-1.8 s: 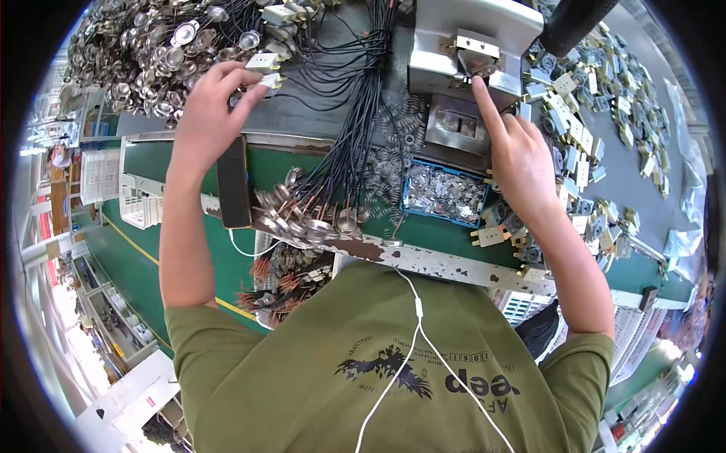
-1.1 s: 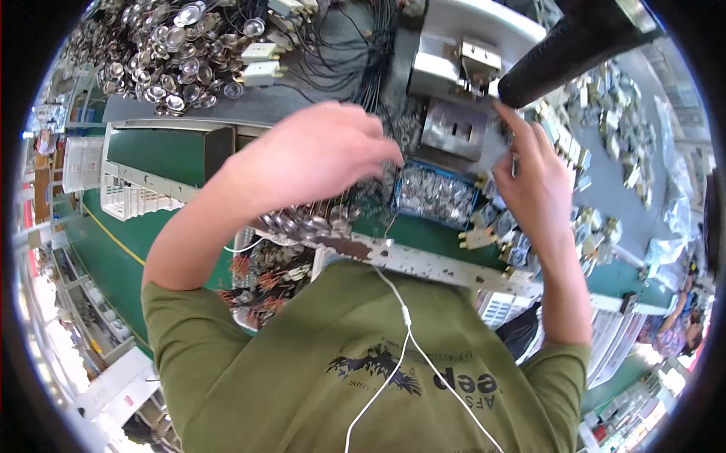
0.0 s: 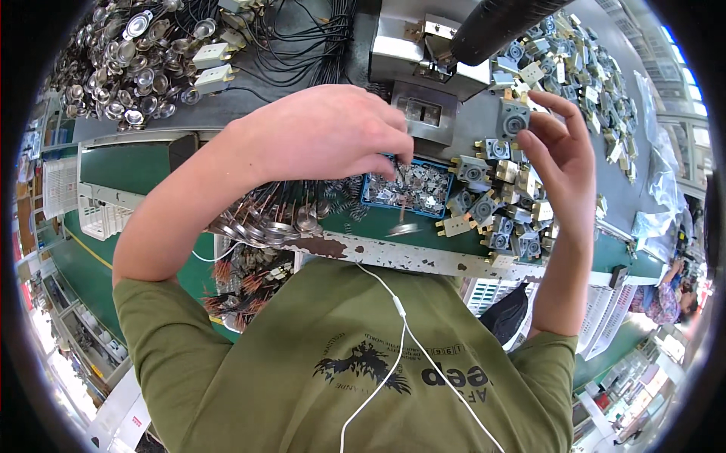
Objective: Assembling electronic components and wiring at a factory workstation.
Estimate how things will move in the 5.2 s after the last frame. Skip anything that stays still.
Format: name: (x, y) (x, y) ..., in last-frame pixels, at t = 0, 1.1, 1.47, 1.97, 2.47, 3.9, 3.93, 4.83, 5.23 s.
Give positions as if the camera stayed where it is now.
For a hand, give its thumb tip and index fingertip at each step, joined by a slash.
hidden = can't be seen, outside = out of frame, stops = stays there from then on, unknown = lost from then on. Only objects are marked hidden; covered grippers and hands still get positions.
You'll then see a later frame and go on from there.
grey thermostat housing with brass tabs: (514, 118) (428, 111) stops
metal sensor disc with black lead: (403, 229) (410, 151) (413, 142) hidden hidden (485, 168) (484, 167) (442, 129) (442, 143)
left hand: (382, 179)/(394, 159) (383, 117)/(399, 105) (405, 124)/(413, 111) (373, 182)/(383, 160) (342, 246)/(343, 243) (418, 165)/(427, 142) (413, 180)/(422, 156) (390, 126)/(402, 117) (417, 153)/(407, 127)
right hand: (518, 135)/(527, 92) (415, 183)/(447, 78) (474, 134)/(466, 113) (441, 178)/(426, 151) (440, 182)/(429, 155) (472, 189)/(469, 147) (473, 184)/(470, 145) (454, 127)/(433, 116) (442, 159)/(434, 130)

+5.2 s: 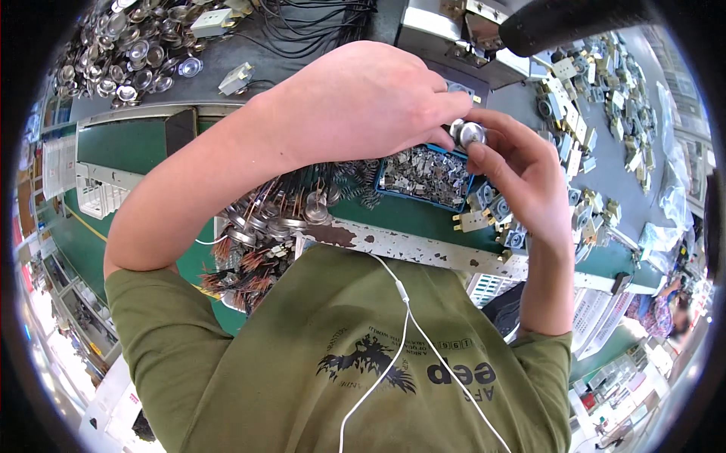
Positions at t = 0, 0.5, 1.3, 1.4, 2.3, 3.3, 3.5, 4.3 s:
black electric screwdriver: (573, 19) (573, 19) (641, 80) (645, 91) (620, 40) (611, 34) (627, 89) (599, 87)
metal sensor disc with black lead: (471, 135) (482, 93) (455, 97) stops
left hand: (442, 142)/(433, 113) (452, 109)/(481, 76) (436, 105)/(446, 84) (436, 105)/(445, 85) (437, 108)/(439, 89) (437, 106)/(442, 90) (440, 109)/(448, 90) (442, 103)/(451, 84)
right hand: (467, 152)/(459, 118) (545, 132)/(558, 86) (670, 110)/(680, 91) unknown

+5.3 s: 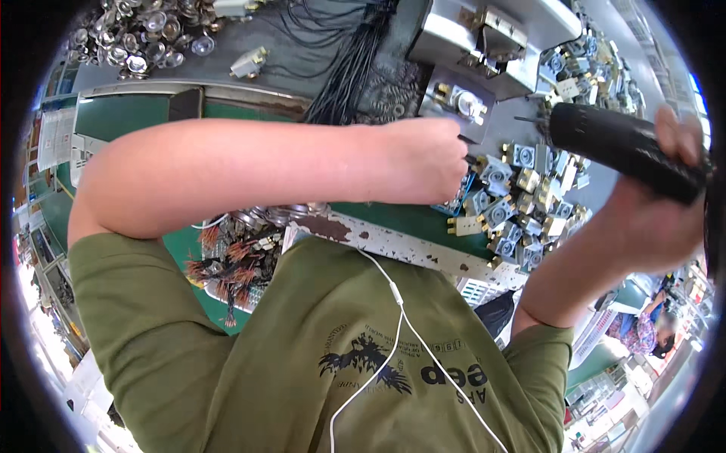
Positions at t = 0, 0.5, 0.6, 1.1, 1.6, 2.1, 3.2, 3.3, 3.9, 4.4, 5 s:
black electric screwdriver: (630, 147) (650, 79) (635, 59) (623, 28) (542, 9) (611, 63) (565, 42) (565, 42) (660, 118) (593, 53) (593, 53)
grey thermostat housing with brass tabs: (464, 103) (464, 103) (464, 103) (464, 103) (464, 103) (464, 103) (464, 103) (464, 103) (481, 114) hidden hidden
grey thermostat housing with brass tabs: hidden hidden hidden hidden hidden hidden hidden hidden hidden (602, 140) (538, 125)
bundle of black leads with metal discs: (340, 96) (340, 96) (340, 96) (340, 96) (340, 96) (340, 96) (340, 96) (340, 96) (340, 96) (340, 96) (318, 122)
left hand: (431, 182)/(423, 177) (437, 186)/(448, 180) (430, 185)/(440, 178) (450, 97)/(443, 89) (439, 110)/(436, 98) (435, 111)/(435, 103) (441, 109)/(433, 85) (441, 110)/(434, 86) (451, 115)/(468, 100) outside (387, 59)/(377, 46)

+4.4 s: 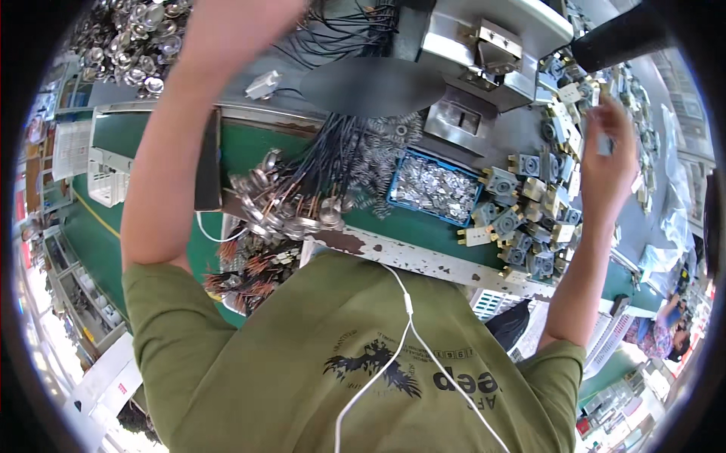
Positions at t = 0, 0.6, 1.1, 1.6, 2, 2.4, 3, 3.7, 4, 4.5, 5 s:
grey thermostat housing with brass tabs: (605, 143) (540, 134) (507, 135) (464, 113) (469, 119) stops
bundle of black leads with metal discs: (329, 147) (327, 145) (334, 142) (306, 162) (312, 180) (300, 171) (343, 130) (339, 117) (315, 176) stops
left hand: outside (390, 79)/(380, 68) (394, 65)/(393, 47) (369, 71)/(374, 61) (316, 148)/(310, 144) (298, 136)/(289, 144) (320, 210)/(315, 210) (305, 201)/(316, 189) (387, 112)/(394, 96) (464, 122)/(464, 108) (461, 120)/(460, 111)
right hand: (587, 116)/(607, 102) (541, 147)/(545, 116) (506, 151)/(516, 122) (482, 128)/(471, 101) (367, 152)/(381, 149) (370, 138)/(378, 160) (375, 156)/(377, 152) (392, 171)/(366, 151) (478, 196)/(453, 148) (464, 203)/(461, 175) (473, 210)/(468, 186)

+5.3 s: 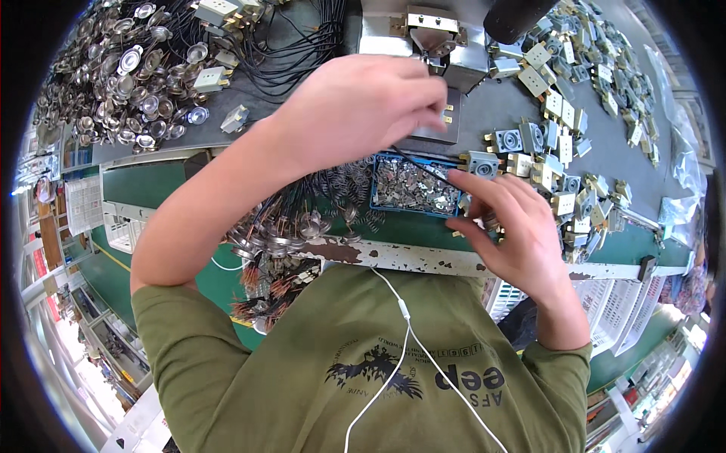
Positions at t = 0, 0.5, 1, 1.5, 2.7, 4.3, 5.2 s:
black electric screwdriver: (518, 16) (518, 16) (518, 16) (518, 16) (518, 16) (609, 38) outside
metal sensor disc with black lead: hidden (483, 130) (462, 130) (456, 140) (455, 128) (433, 108) (436, 110)
left hand: (428, 126)/(425, 114) (391, 136)/(400, 117) (374, 129)/(376, 111) (389, 144)/(387, 129) (400, 145)/(376, 127) (414, 120)/(422, 99) (416, 121)/(417, 104)
right hand: (465, 209)/(453, 180) (474, 144)/(472, 107) (472, 128)/(441, 103) (469, 121)/(456, 106) (444, 146)/(439, 106) unknown

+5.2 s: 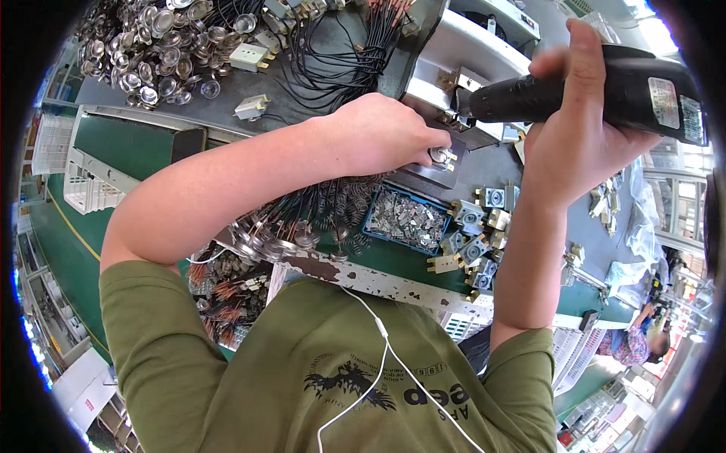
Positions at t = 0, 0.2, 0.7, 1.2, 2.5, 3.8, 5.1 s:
black electric screwdriver: (590, 96) (558, 71) (577, 121) (571, 131) (548, 143) (596, 107) (576, 101)
left hand: (423, 162)/(427, 146) (418, 160)/(439, 143) (424, 160)/(436, 144) (425, 162)/(434, 141) (424, 155)/(440, 138) (412, 230)/(421, 225) (420, 162)/(416, 149)
right hand: (573, 31)/(608, 44) (562, 2)/outside (586, 53)/(580, 43) (558, 75)/(568, 77) (538, 102)/(545, 93) (598, 52)/(600, 50) (568, 42)/(588, 39)

